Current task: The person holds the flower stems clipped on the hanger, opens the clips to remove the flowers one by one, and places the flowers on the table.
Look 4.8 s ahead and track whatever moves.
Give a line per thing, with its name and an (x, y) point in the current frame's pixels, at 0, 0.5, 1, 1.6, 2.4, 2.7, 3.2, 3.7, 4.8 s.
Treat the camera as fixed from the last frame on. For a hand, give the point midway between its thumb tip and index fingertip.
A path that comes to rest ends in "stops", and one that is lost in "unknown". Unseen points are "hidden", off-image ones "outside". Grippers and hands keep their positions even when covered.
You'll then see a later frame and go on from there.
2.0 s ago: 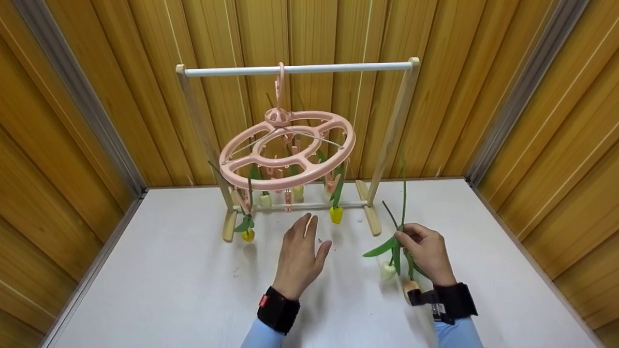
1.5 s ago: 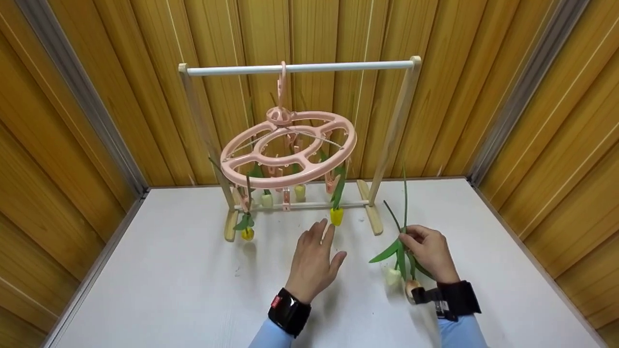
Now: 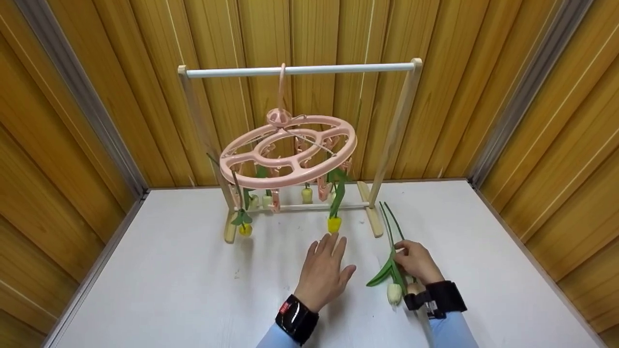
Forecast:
left hand: (355, 255) (354, 254) (349, 249) (335, 237) (304, 219) (290, 217) (258, 212) (242, 209) (243, 205)
right hand: (399, 255) (398, 259) (400, 258) (406, 248) (375, 236) (357, 232) (338, 224) (316, 227) (289, 228)

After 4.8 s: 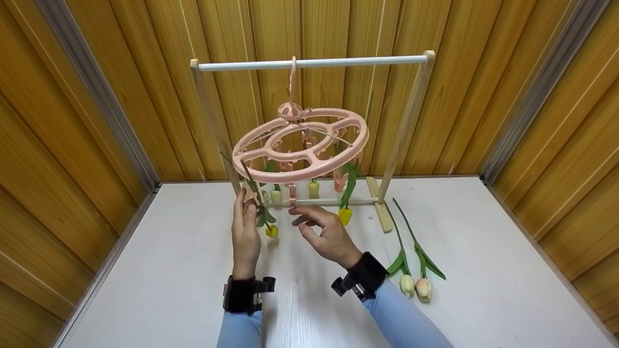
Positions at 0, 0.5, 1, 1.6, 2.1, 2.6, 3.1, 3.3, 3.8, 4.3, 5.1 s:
yellow tulip: (260, 201) (276, 210) (302, 215) stops
left hand: (253, 198) (269, 200) (297, 204) (298, 210) (292, 204) (296, 206) stops
right hand: (299, 221) (299, 220) (301, 220) (303, 223) (304, 231) (305, 232) (308, 228) stops

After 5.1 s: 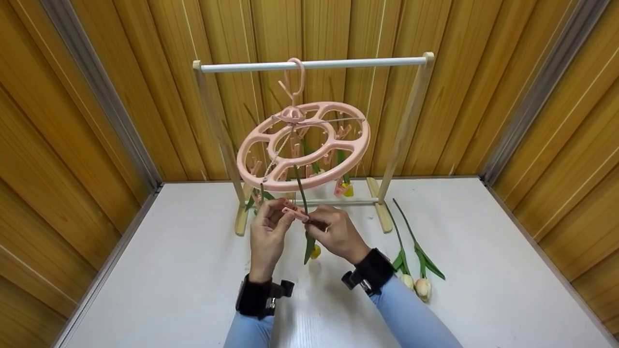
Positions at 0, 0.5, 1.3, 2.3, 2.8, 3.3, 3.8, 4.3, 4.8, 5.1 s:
yellow tulip: (307, 213) (307, 214) (310, 216) (323, 218) (339, 216) (355, 218) (373, 218) (382, 223) (385, 232) (385, 237)
left hand: (296, 209) (297, 210) (296, 210) (294, 205) (291, 202) (296, 209) (310, 217) (318, 225) (324, 227) (331, 230)
right hand: (311, 228) (312, 229) (315, 230) (326, 230) (341, 230) (355, 229) (372, 227) (382, 229) (390, 233) (390, 236)

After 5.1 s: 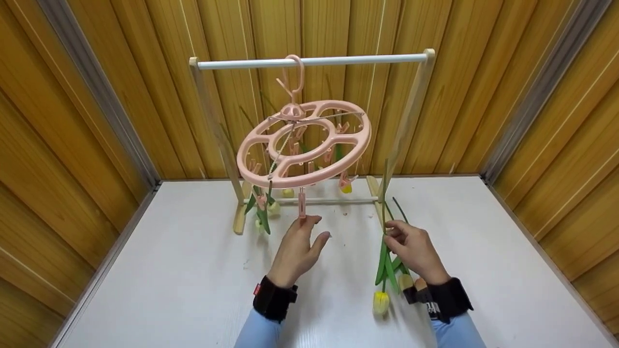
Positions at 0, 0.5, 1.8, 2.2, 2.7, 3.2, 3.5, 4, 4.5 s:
yellow tulip: (385, 236) (382, 242) (377, 253) (376, 257) (374, 263) stops
left hand: (331, 229) (337, 233) (342, 239) (349, 246) (355, 251) (354, 251) (355, 251) (354, 250) (350, 245)
right hand: (389, 235) (387, 237) (380, 252) (376, 256) (372, 264) (369, 265) (370, 264) (376, 256) (383, 244)

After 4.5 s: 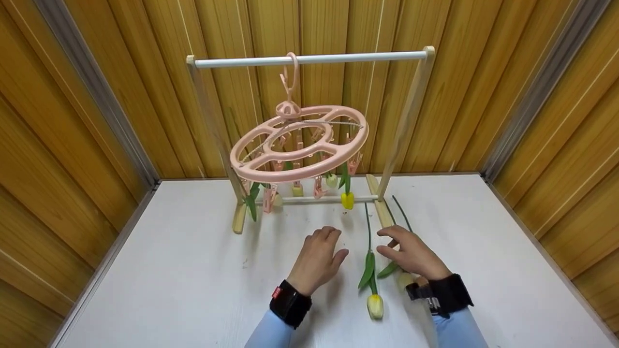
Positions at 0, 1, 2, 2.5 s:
left hand: (349, 244) (320, 217) (273, 199) (287, 201)
right hand: (382, 243) (358, 224) (330, 214) (319, 211)

